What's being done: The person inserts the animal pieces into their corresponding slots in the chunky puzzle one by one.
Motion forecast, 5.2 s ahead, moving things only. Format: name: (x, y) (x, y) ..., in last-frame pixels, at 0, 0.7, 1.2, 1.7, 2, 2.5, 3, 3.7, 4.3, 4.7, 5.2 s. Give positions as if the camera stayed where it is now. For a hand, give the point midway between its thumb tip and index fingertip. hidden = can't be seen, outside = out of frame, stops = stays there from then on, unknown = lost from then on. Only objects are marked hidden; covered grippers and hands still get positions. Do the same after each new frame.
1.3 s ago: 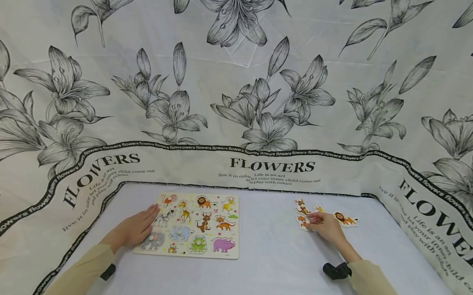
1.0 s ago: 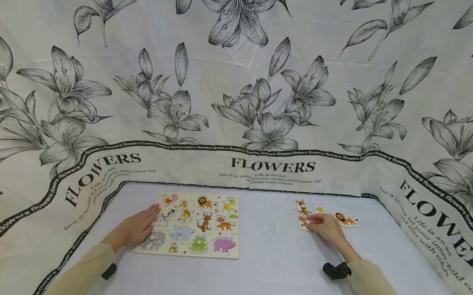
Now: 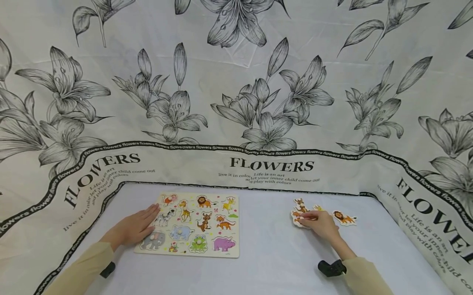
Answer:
orange tiger puzzle piece: (299, 219) (281, 219) (268, 221) (254, 223) (248, 224) (239, 222) (228, 222) (223, 221) stops
right hand: (307, 218) (290, 218) (276, 219) (262, 222) (256, 222) (246, 221) (236, 221) (231, 222) (230, 222) (233, 223) (235, 228)

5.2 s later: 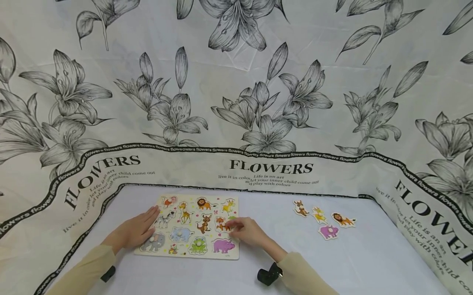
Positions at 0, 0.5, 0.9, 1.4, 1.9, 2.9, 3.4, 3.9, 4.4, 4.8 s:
right hand: (235, 229) (253, 228) (272, 224) (295, 217) (306, 209) (306, 206) (307, 207) (308, 207) (307, 206) (299, 208)

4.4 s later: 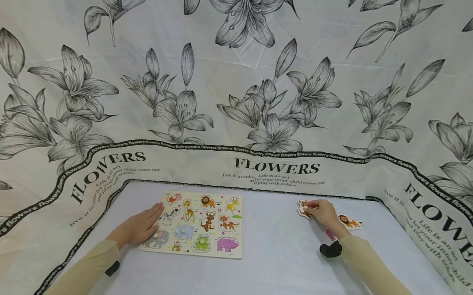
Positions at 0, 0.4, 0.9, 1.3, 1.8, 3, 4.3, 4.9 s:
brown kangaroo puzzle piece: (304, 209) (296, 211) (289, 213) (283, 214) (272, 216) (244, 218) (212, 221) (208, 223)
right hand: (312, 207) (304, 209) (296, 212) (290, 212) (281, 214) (251, 217) (224, 218) (217, 219)

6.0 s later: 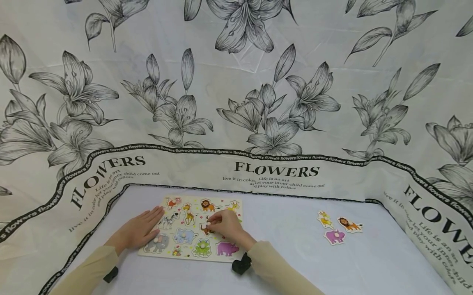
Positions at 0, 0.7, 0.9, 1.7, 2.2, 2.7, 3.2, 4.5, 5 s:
right hand: (215, 224) (224, 223) (228, 222) (259, 227) (284, 230) (305, 233) (323, 234) (344, 232) (342, 233)

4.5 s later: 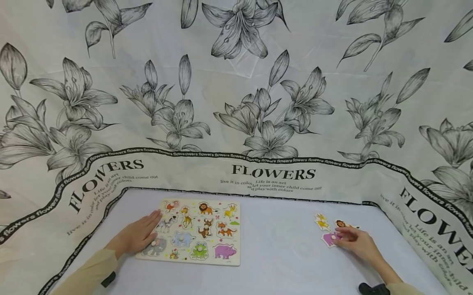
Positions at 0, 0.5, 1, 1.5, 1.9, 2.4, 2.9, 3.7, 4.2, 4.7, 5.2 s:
purple hippo puzzle piece: (330, 238) (330, 239) (330, 239) (329, 238) (329, 237) (317, 237) (305, 236) (285, 238) (270, 240) (256, 244) (243, 245)
right hand: (341, 234) (339, 235) (339, 236) (338, 235) (337, 233) (325, 234) (313, 233) (294, 234) (280, 236) (266, 241) (252, 242)

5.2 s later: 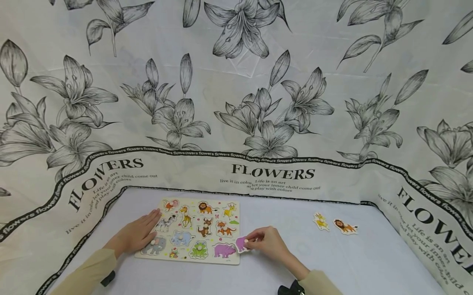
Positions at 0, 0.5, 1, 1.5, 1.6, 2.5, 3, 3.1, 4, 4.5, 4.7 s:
purple hippo puzzle piece: (243, 244) (232, 248) (223, 248) stops
right hand: (252, 241) (242, 244) (235, 245) (232, 246) (232, 246) (231, 248) (232, 250) (232, 251) (256, 253) (284, 244) (299, 239)

